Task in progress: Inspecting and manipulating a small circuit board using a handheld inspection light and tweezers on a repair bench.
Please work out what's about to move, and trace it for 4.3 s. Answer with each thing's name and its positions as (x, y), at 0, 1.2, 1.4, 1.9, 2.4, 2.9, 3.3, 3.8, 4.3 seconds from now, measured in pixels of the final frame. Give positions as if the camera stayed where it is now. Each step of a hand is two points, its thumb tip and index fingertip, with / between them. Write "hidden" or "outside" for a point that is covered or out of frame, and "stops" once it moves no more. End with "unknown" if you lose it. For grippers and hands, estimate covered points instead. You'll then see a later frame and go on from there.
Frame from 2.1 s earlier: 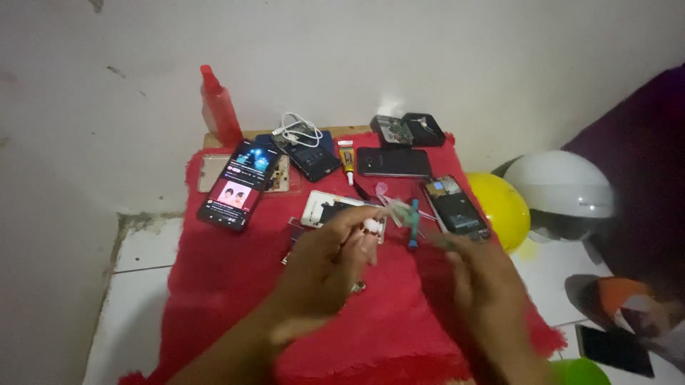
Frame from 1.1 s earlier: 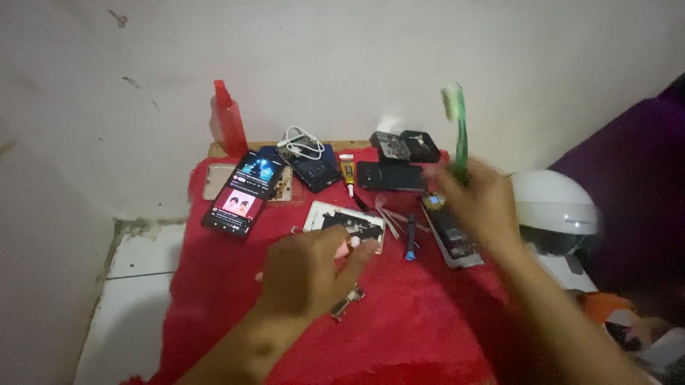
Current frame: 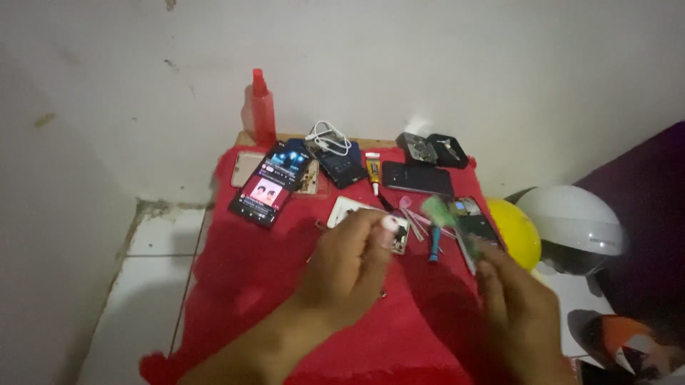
green toothbrush: (460, 237) (450, 267) (480, 265) stops
pink handheld wand with lighted tip: (378, 240) (412, 284) (424, 288) (457, 297) stops
red spray bottle: (262, 109) (262, 109) (265, 100) (326, 115) (369, 215) (389, 232) (322, 120) (260, 103) (262, 107)
small circuit board: (367, 297) (367, 297) (367, 297) (374, 260) (394, 216) (400, 211) (406, 211) (411, 207) (408, 201)
left hand: (385, 227)/(395, 231) (286, 101)/(231, 73) (277, 102)/(245, 71) (316, 132)/(345, 80) (357, 227)/(400, 203) (382, 244)/(414, 218) (322, 138)/(331, 80) (267, 94)/(261, 89) (287, 96)/(242, 57)
right hand: (479, 275)/(472, 246) (406, 283)/(409, 260) (384, 312)/(356, 265) (395, 278)/(365, 236) (401, 234)/(403, 198) (412, 230)/(412, 193) (409, 230)/(416, 193) (415, 226)/(422, 191) (415, 233)/(431, 187)

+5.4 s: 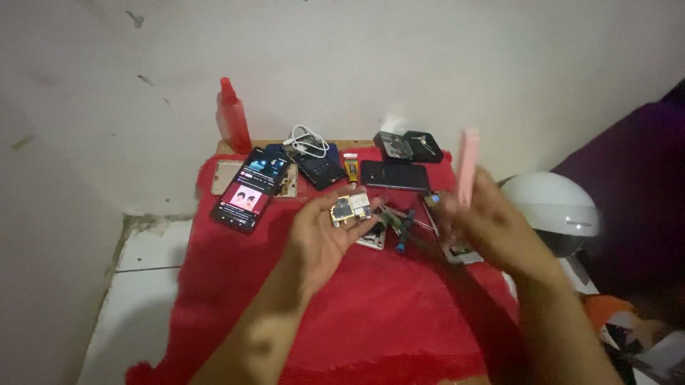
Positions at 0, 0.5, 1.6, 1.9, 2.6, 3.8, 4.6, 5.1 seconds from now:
pink handheld wand with lighted tip: (467, 176) (452, 163) (417, 211) (419, 210) (423, 216) stops
small circuit board: (350, 210) (370, 221) (343, 202) (344, 200) (346, 205) stops
left hand: (335, 200)/(350, 190) (354, 207)/(365, 205) (325, 192)/(345, 182) (320, 189)/(343, 178) (326, 202)/(347, 182) (323, 197)/(339, 177) (357, 226)/(345, 184) (354, 216)/(343, 196)
right hand: (450, 209)/(443, 168) (441, 175)/(436, 150) (397, 206)/(397, 197) (395, 208)/(394, 199) (390, 213)/(395, 202) stops

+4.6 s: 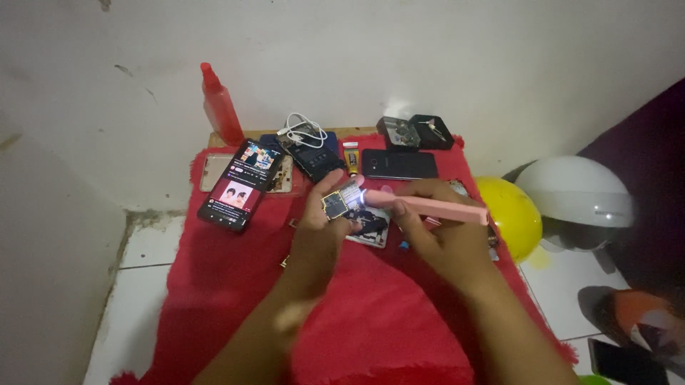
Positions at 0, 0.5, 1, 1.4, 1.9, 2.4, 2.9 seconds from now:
pink handheld wand with lighted tip: (424, 206) (421, 207) (422, 201) (421, 202) (416, 210) (417, 204) (396, 193)
left hand: (348, 220)/(338, 174) (346, 209)/(336, 186) (340, 210)/(329, 185) (340, 196)/(341, 176) (329, 194)/(332, 174) (331, 198)/(336, 178) (340, 195)/(343, 182)
right hand: (393, 203)/(397, 195) (388, 206)/(394, 197) (398, 200)/(397, 187) (392, 196)/(399, 182) (392, 202)/(394, 187) (393, 194)/(390, 175) (403, 201)/(398, 179)

